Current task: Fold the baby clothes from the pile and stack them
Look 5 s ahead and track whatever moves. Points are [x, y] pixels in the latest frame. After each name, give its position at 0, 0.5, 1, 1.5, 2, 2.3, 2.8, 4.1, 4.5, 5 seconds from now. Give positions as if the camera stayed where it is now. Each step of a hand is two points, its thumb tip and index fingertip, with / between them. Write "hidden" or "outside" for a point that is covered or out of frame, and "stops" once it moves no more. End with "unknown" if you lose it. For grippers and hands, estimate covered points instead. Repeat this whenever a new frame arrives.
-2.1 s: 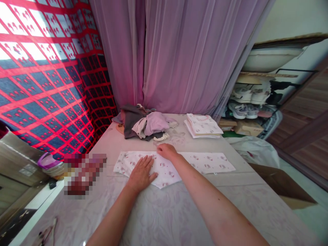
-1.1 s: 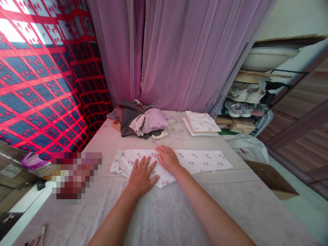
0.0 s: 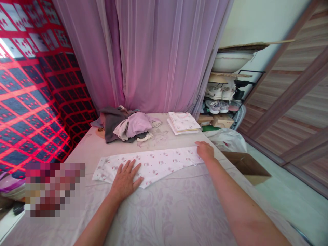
white patterned baby pants: [149, 165] [149, 164] [149, 164] [149, 163] [149, 163] [149, 163] [149, 164] [141, 167] stops
right hand: [198, 146]/[194, 143] [199, 144]/[197, 146] [198, 146]/[195, 143] [185, 157]/[185, 151] [183, 153]/[183, 147] [187, 153]/[187, 148] [204, 156]/[209, 158] [150, 170]/[150, 168] [147, 173]/[146, 172] [178, 160]/[175, 157]

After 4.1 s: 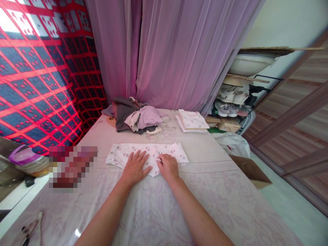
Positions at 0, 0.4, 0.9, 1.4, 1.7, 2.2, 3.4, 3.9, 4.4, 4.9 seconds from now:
white patterned baby pants: [150, 156] [150, 156] [150, 156] [150, 157] [151, 156] [164, 156] [152, 156] [151, 156] [149, 156] [147, 157]
left hand: [151, 167]/[149, 156] [150, 167]/[149, 156] [148, 157]/[148, 156] [157, 154]/[155, 154] [163, 146]/[161, 143] [194, 131]/[189, 119] [161, 151]/[154, 138] [170, 148]/[164, 133] [157, 154]/[151, 143] [155, 157]/[155, 145]
right hand: [158, 160]/[158, 159] [156, 163]/[155, 162] [186, 155]/[183, 152] [192, 153]/[187, 151] [190, 154]/[187, 150] [184, 158]/[191, 145] [186, 147]/[180, 140] [174, 139]/[170, 141] [177, 139]/[175, 140] [172, 156]/[171, 148]

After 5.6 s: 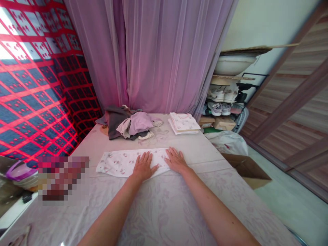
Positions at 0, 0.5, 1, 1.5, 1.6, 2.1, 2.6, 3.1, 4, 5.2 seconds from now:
white patterned baby pants: [137, 162] [137, 160] [137, 160] [137, 160] [137, 160] [138, 160] [139, 162] [129, 165] [123, 163] [148, 166]
left hand: [158, 165]/[152, 154] [152, 170]/[151, 160] [152, 170]/[152, 160] [152, 170]/[152, 160] [152, 170]/[152, 160] [152, 171]/[153, 160] [139, 163]/[141, 155] [150, 147]/[153, 149] [104, 162]/[105, 157] [147, 164]/[143, 155]
right hand: [166, 158]/[166, 150] [177, 163]/[177, 157] [169, 159]/[170, 152] [173, 150]/[174, 143] [168, 156]/[169, 148] [185, 157]/[182, 155] [176, 162]/[178, 164] [151, 156]/[152, 153] [142, 163]/[144, 159] [152, 161]/[154, 153]

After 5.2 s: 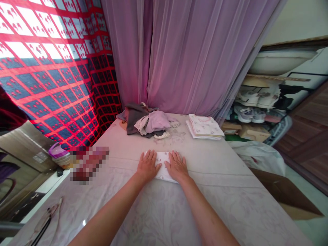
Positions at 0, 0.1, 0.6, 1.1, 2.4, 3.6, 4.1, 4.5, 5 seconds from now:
white patterned baby pants: [162, 165] [162, 165] [163, 166] [165, 165] [164, 165] [172, 158] [178, 156] [175, 156] [175, 153]
left hand: [161, 164]/[157, 154] [160, 164]/[156, 154] [160, 164]/[156, 154] [160, 164]/[157, 154] [142, 159]/[141, 153] [139, 159]/[139, 153] [140, 159]/[141, 153] [140, 158]/[141, 153] [163, 174]/[165, 158]
right hand: [166, 161]/[169, 153] [166, 161]/[169, 154] [168, 156]/[170, 148] [170, 164]/[171, 155] [176, 165]/[177, 165] [171, 150]/[172, 140] [163, 162]/[165, 154] [175, 177]/[172, 169] [178, 166]/[176, 166]

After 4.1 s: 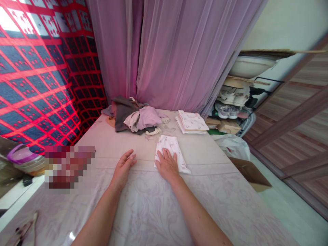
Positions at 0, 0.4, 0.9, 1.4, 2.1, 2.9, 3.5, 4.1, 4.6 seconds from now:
white patterned baby pants: [171, 152] [169, 152] [170, 149] [175, 149] [195, 100] [193, 117] [195, 119] stops
left hand: [133, 157]/[133, 152] [134, 157]/[133, 152] [157, 170]/[159, 154] [162, 155]/[162, 143] [145, 157]/[146, 154] [145, 159]/[146, 156] [145, 157]/[146, 155] [144, 156]/[146, 154] [144, 160]/[147, 155]
right hand: [156, 159]/[158, 151] [168, 172]/[165, 165] [172, 162]/[169, 162] [185, 156]/[180, 154] [203, 108]/[199, 106] [201, 130]/[195, 124] [180, 149]/[176, 139] [174, 165]/[168, 160] [174, 165]/[169, 162]

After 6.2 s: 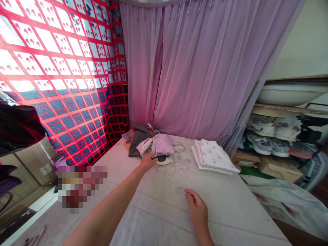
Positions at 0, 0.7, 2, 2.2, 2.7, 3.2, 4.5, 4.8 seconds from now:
lilac baby pants: hidden [163, 181] [180, 207] [180, 207] [171, 209] [170, 195] [166, 187] [167, 188]
right hand: [189, 194]/[185, 191] [192, 193]/[190, 189] [230, 197]/[228, 192] [220, 193]/[220, 187] [212, 195]/[209, 194] [235, 194]/[233, 196] [219, 204]/[221, 194] [215, 232]/[211, 208]

